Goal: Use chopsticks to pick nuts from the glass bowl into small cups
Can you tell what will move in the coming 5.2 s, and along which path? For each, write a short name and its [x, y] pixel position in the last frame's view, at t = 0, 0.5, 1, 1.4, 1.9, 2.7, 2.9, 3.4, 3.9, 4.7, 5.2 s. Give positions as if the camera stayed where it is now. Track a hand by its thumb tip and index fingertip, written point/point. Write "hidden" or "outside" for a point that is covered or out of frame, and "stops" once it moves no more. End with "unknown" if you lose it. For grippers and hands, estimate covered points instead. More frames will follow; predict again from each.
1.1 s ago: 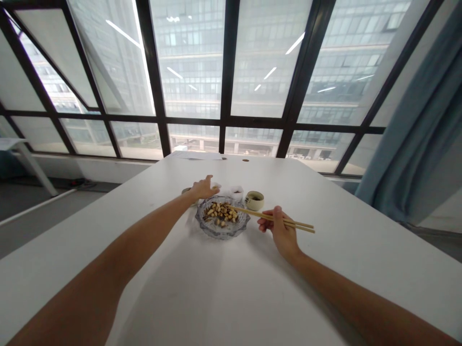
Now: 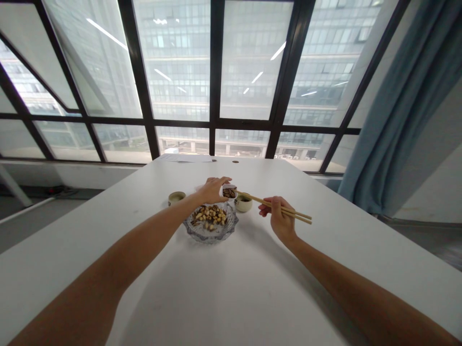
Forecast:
pair of wooden chopsticks: [276, 207] [270, 204] [260, 210] [252, 215] [258, 212] [250, 217] [249, 216] [249, 217] [249, 217] [256, 217] [245, 190]
green ceramic cup: [177, 199] [177, 199] [177, 199] [177, 199] [169, 199] [168, 201] [167, 201] [165, 200] [158, 200] stops
left hand: [227, 200]/[232, 180] [225, 197]/[223, 183] [190, 196]/[187, 188] [188, 197]/[181, 187] [189, 198]/[180, 187] [192, 204]/[183, 191] [191, 206]/[185, 190] [191, 204]/[181, 189] [201, 195]/[192, 182] [203, 197]/[205, 180] [204, 199]/[205, 180]
right hand: [272, 195]/[263, 201] [260, 192]/[254, 209] [245, 201]/[242, 211] [238, 210]/[240, 217] [246, 202]/[245, 210] [249, 206]/[249, 216] [249, 205]/[248, 216] [249, 205]/[247, 219] [251, 203]/[245, 220] [240, 208]/[239, 220] [237, 183]/[234, 192]

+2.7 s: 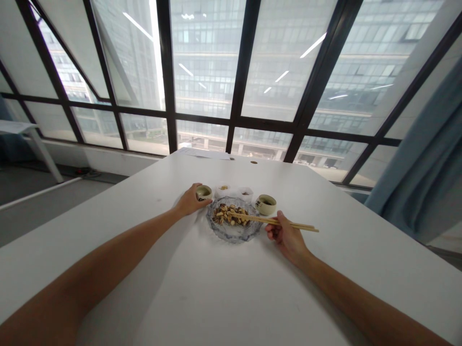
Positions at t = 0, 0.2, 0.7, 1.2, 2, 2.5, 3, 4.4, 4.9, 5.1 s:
pair of wooden chopsticks: [274, 221] [274, 221] [273, 222] [273, 221] [284, 223] [274, 193] [278, 203] [282, 208] [277, 223] [280, 225]
green ceramic cup: [204, 194] [204, 194] [203, 194] [198, 192] [198, 192] [198, 192] hidden [190, 192] [197, 194] [197, 195]
left hand: [211, 200]/[203, 185] [211, 202]/[205, 185] [210, 200]/[202, 184] [220, 192]/[212, 178] [222, 194]/[226, 177] [223, 196]/[226, 177] [224, 194]/[220, 179] [206, 193]/[199, 185] [209, 205]/[203, 188] [208, 206]/[204, 188]
right hand: [275, 210]/[272, 220] [276, 209]/[272, 220] [276, 209]/[270, 223] [278, 207]/[268, 224] [268, 211]/[264, 223] [267, 184]/[260, 193] [266, 192]/[261, 205] [269, 197]/[271, 209] [273, 210]/[272, 222] [272, 212]/[271, 227]

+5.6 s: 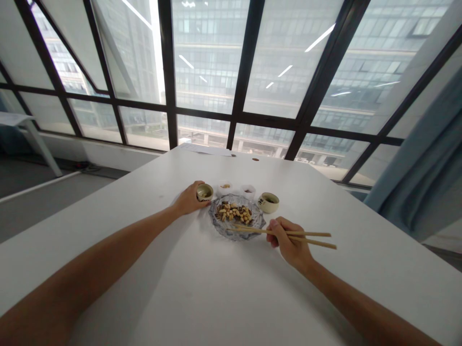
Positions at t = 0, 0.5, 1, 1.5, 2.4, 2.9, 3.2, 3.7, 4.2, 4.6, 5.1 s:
pair of wooden chopsticks: [286, 235] [286, 207] [290, 206] [283, 206] [279, 205] [281, 202] [282, 201] [290, 212] [295, 218] [307, 204] [305, 208]
left hand: [210, 202]/[206, 185] [210, 202]/[205, 185] [211, 202]/[205, 185] [211, 202]/[206, 185] [211, 202]/[207, 185] [211, 202]/[206, 185] [211, 202]/[206, 185] [211, 202]/[206, 185] [211, 201]/[204, 184] [224, 188]/[215, 174] [248, 196]/[253, 176]
right hand: [270, 219]/[269, 237] [268, 194]/[272, 215] [266, 197]/[272, 214] [263, 197]/[271, 211] [256, 201]/[267, 212] [261, 196]/[269, 210] [262, 195]/[270, 209] [289, 197]/[285, 210] [292, 203]/[283, 214] [309, 189]/[297, 200] [299, 194]/[291, 203]

